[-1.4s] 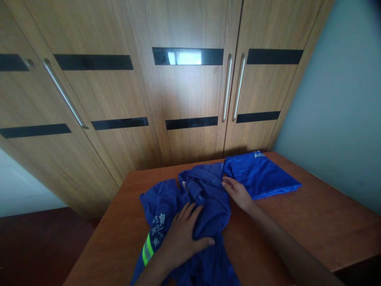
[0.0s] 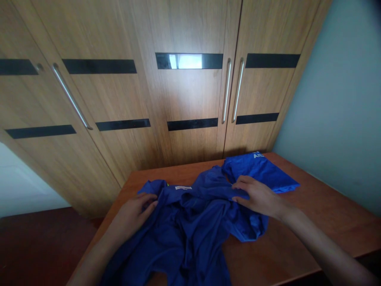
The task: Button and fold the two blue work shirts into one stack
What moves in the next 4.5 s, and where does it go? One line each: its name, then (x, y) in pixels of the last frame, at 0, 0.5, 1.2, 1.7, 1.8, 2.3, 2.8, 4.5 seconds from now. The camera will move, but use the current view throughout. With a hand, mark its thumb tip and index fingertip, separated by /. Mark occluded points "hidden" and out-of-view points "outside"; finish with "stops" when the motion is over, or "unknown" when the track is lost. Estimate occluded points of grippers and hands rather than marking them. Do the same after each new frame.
blue work shirt with neon green stripes: (188, 226) (187, 227) (189, 232) (187, 231) (187, 231) (190, 232) (190, 232) (192, 181)
left hand: (158, 202)/(160, 201) (155, 213)/(152, 216) (140, 228)/(144, 230) (146, 219)/(145, 215) (145, 222)/(145, 217) (148, 243)/(150, 233) (141, 232)/(145, 236) (191, 138)/(191, 135)
right hand: (236, 199)/(232, 192) (231, 192)/(228, 194) (241, 216)/(236, 211) (245, 197)/(237, 197) (246, 200)/(237, 196) (238, 227)/(230, 212) (245, 210)/(230, 196) (185, 124)/(184, 125)

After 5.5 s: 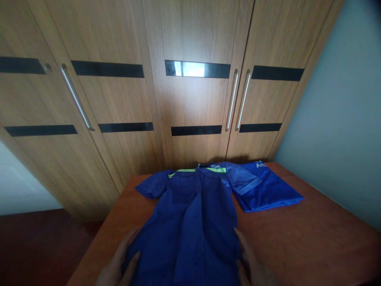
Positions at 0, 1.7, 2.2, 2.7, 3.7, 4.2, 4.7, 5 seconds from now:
blue work shirt with neon green stripes: (193, 218) (203, 230) (204, 232) (203, 231) (202, 233) stops
right hand: (238, 257)/(239, 228) outside (214, 282)/(218, 285) (255, 253)/(251, 250) (224, 265)/(220, 260) (219, 254)/(216, 255) (216, 266)/(212, 264) (215, 268)/(207, 262)

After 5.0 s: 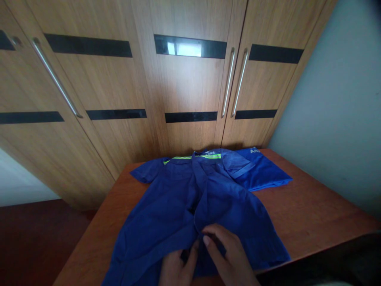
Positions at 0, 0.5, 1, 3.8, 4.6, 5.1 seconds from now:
left hand: (197, 244)/(197, 242) (196, 242)/(198, 237) (198, 245)/(197, 238) (203, 240)/(212, 241) (192, 214)/(192, 214) (196, 205)/(199, 205)
right hand: (206, 239)/(199, 234) (206, 237)/(202, 239) (210, 242)/(203, 245) (203, 220)/(198, 210) (206, 215)/(201, 215) (203, 209)/(199, 212)

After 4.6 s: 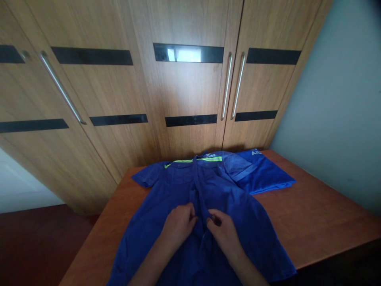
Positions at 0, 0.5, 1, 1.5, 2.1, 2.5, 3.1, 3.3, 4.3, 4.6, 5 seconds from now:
left hand: (194, 218)/(194, 219) (197, 209)/(200, 209) (198, 214)/(202, 218) (197, 216)/(202, 217) (200, 213)/(205, 215) (197, 210)/(200, 216) (199, 211)/(198, 217) (199, 210)/(198, 216) (199, 211)/(197, 213) (199, 212)/(199, 214) (198, 216)/(202, 215)
right hand: (208, 219)/(203, 219) (205, 214)/(201, 217) (206, 213)/(203, 216) (205, 216)/(200, 215) (206, 214)/(200, 209) (204, 218)/(199, 212) (205, 216)/(198, 213) (204, 215)/(199, 212) (203, 207)/(201, 211) (203, 206)/(202, 211) (204, 205)/(205, 211)

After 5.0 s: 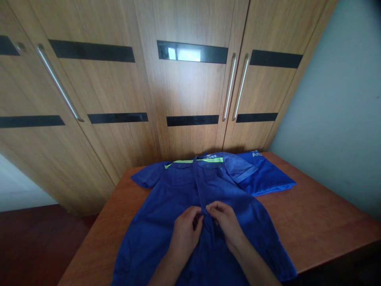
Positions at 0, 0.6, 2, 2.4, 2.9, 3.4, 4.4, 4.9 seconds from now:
left hand: (201, 218)/(205, 217) (195, 219)/(200, 208) (196, 182)/(195, 185) (196, 184)/(195, 184) (195, 187)/(197, 187) (198, 187)/(199, 186) (195, 189)/(200, 188) (199, 184)/(198, 187)
right hand: (207, 207)/(208, 213) (224, 216)/(216, 209) (203, 184)/(202, 185) (201, 187)/(199, 187) (206, 185)/(203, 186) (203, 189)/(202, 191) (200, 196)/(198, 185) (201, 190)/(195, 185)

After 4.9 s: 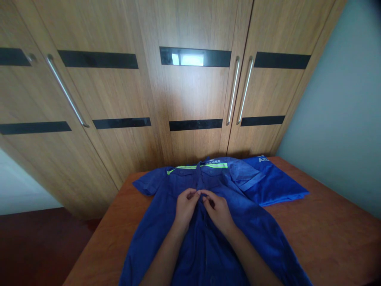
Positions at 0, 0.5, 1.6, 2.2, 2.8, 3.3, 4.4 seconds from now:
blue work shirt with neon green stripes: (204, 221) (205, 222) (206, 222) (207, 217) (203, 216) stops
left hand: (202, 192)/(201, 195) (203, 194)/(203, 195) (204, 198)/(207, 200) (201, 184)/(203, 183) (194, 181)/(194, 182) (198, 180)/(199, 180) (199, 179)/(200, 182)
right hand: (204, 199)/(198, 193) (208, 195)/(204, 195) (208, 183)/(206, 183) (210, 180)/(211, 181) (201, 186)/(200, 184) (205, 180)/(203, 176) (197, 196)/(195, 178)

